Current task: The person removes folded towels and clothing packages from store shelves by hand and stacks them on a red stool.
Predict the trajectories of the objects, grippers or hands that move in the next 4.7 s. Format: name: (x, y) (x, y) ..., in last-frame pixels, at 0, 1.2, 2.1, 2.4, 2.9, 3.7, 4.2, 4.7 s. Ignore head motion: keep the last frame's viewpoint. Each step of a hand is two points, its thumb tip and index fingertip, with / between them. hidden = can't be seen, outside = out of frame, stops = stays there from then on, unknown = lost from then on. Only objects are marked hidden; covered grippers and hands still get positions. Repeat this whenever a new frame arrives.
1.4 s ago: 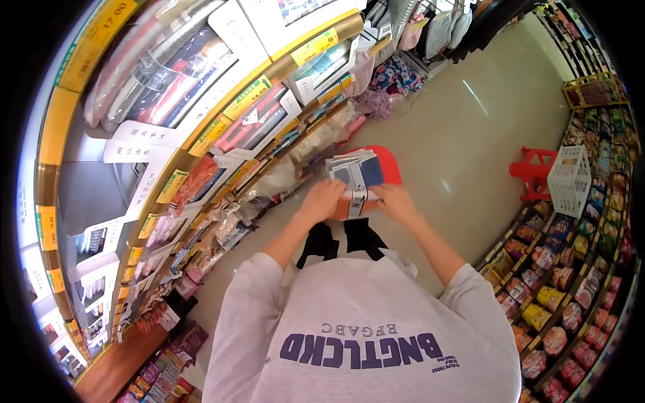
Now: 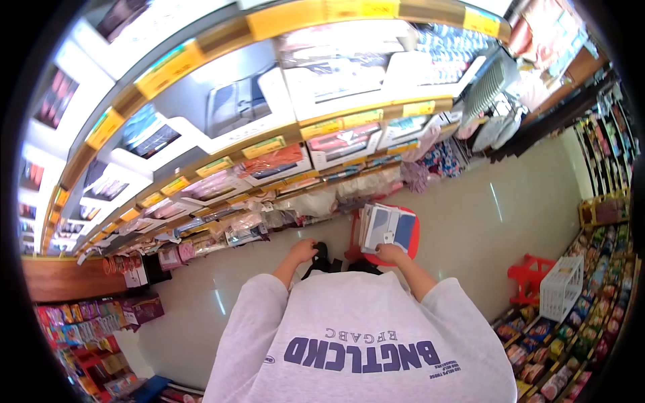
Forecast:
blue and white folded towel: (238, 104) (259, 81) (256, 77) (264, 76) (263, 72) (245, 87) (332, 216) (380, 252)
left hand: (317, 252)/(315, 244) (232, 119)/(232, 110) (232, 124)/(230, 106) (218, 85)/(214, 72) (197, 66)/(199, 61) (219, 144)/(197, 122) (282, 325)/(275, 343) outside
right hand: (376, 254)/(377, 250) (253, 115)/(253, 108) (244, 98)/(247, 98) (236, 86)/(245, 82) (220, 60)/(225, 45) (238, 116)/(209, 93) (303, 323)/(310, 332) (380, 339)/(388, 353)

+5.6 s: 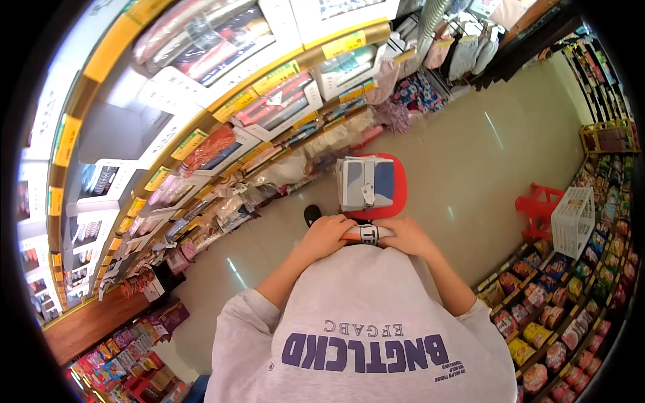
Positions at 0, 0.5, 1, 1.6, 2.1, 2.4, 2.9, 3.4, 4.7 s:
blue and white folded towel: (368, 234) (358, 219) (229, 200) (117, 287) (114, 236) (93, 178) (81, 156) (103, 133) (126, 135)
left hand: (347, 239)/(354, 224) (333, 222)/(340, 209) (227, 224)/(222, 210) (162, 396)/(157, 402) (144, 269)/(134, 275) (113, 199)/(97, 193) (89, 165)/(79, 156) (91, 121)/(87, 107) (189, 161)/(187, 130)
right hand: (384, 240)/(380, 227) (372, 230)/(371, 214) (273, 218)/(260, 193) (157, 365)/(141, 374) (172, 253)/(134, 230) (144, 180)/(130, 148) (112, 120)/(100, 116) (118, 79)/(122, 72) (255, 168)/(232, 151)

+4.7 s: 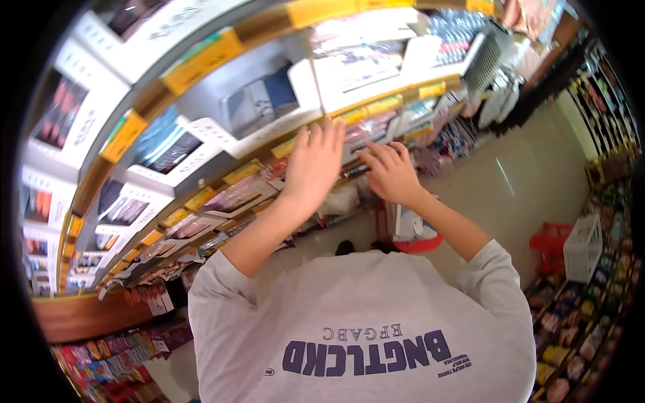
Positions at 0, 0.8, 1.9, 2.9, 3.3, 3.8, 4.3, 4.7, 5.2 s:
blue and white folded towel: (414, 223) (414, 223) (425, 191) (278, 104) (254, 83) (254, 77) (264, 87) (255, 95) (256, 94)
left hand: (328, 150)/(337, 120) (395, 245)/(392, 247) (409, 197)/(410, 193) (222, 166)/(228, 126) (203, 107)/(224, 87) (218, 84)/(232, 71) (247, 99)/(253, 91) (257, 122)/(257, 112) (349, 162)/(328, 143)
right hand: (375, 174)/(364, 154) (443, 238)/(436, 242) (456, 200)/(449, 200) (356, 110)/(313, 95) (284, 59)/(250, 63) (262, 37)/(242, 41) (269, 77)/(259, 82) (267, 101)/(262, 105) (388, 148)/(375, 145)

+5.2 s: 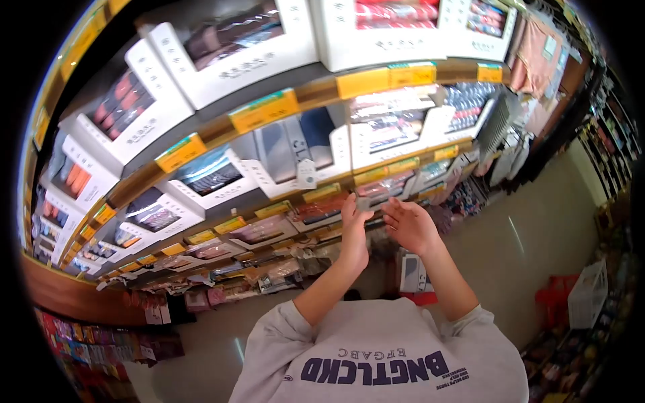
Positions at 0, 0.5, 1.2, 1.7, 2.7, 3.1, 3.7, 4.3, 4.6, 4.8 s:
blue and white folded towel: (414, 274) (414, 274) (414, 274) (423, 270) (364, 205) (303, 159) (298, 146) (295, 138) (294, 142) (297, 144)
left hand: (370, 213)/(353, 195) (411, 247)/(404, 248) (402, 288)/(391, 293) (407, 278)/(403, 281) (333, 246)/(324, 223) (260, 194)/(256, 175) (271, 163)/(289, 156) (290, 147)/(297, 145) (291, 171)/(294, 165) (306, 194)/(300, 182)
right hand: (403, 204)/(393, 201) (464, 264)/(459, 261) (444, 290)/(440, 294) (442, 279)/(439, 281) (419, 228)/(399, 206) (361, 173)/(344, 146) (344, 141)/(324, 144) (312, 143)/(302, 143) (320, 153)/(306, 159) (341, 178)/(326, 178)

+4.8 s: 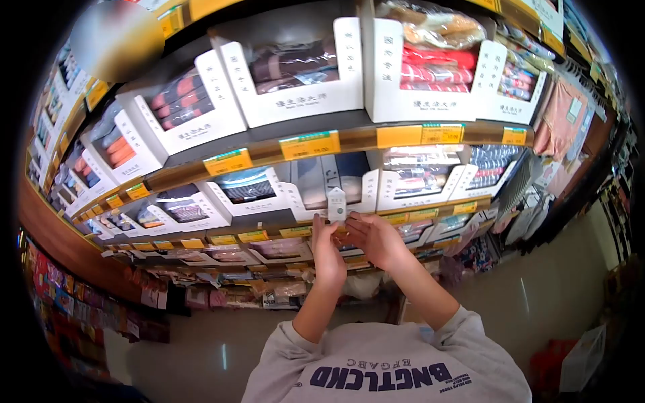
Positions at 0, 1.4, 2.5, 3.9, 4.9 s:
tan and white towel with light blue stripe: hidden (415, 317) (418, 268) (326, 182) (331, 177)
left hand: (332, 224)/(328, 213) (406, 325)/(398, 328) (385, 272)/(387, 273) (307, 204)/(318, 197) (317, 174)/(326, 174)
right hand: (365, 216)/(351, 214) (435, 331)/(432, 334) (436, 287)/(432, 273) (370, 187)/(359, 188) (368, 168)/(349, 175)

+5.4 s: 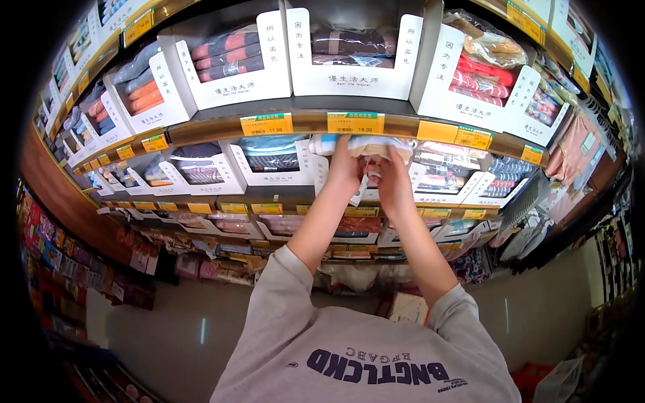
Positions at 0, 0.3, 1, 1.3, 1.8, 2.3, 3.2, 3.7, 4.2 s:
tan and white towel with light blue stripe: (361, 147) (360, 143) (362, 152) (358, 160) (358, 160) (358, 160) (358, 160) (358, 160) hidden
cream clothing in clear plastic package: (408, 308) (408, 308) (408, 308) (408, 308) (408, 308) (408, 308) (405, 317) (388, 233) (378, 175)
left hand: (350, 133)/(369, 136) (352, 130)/(362, 134) (359, 155)/(363, 164) (372, 209)/(356, 191) (356, 296)/(355, 297) (380, 328)/(375, 325) (387, 320)/(387, 318) (353, 253)/(356, 241) (328, 186)/(328, 172)
right hand: (399, 148)/(376, 146) (377, 132)/(362, 138) (375, 156)/(363, 160) (398, 207)/(380, 204) (449, 320)/(439, 318) (427, 339)/(427, 340) (419, 329)/(418, 327) (417, 265)/(413, 256) (413, 203)/(406, 193)

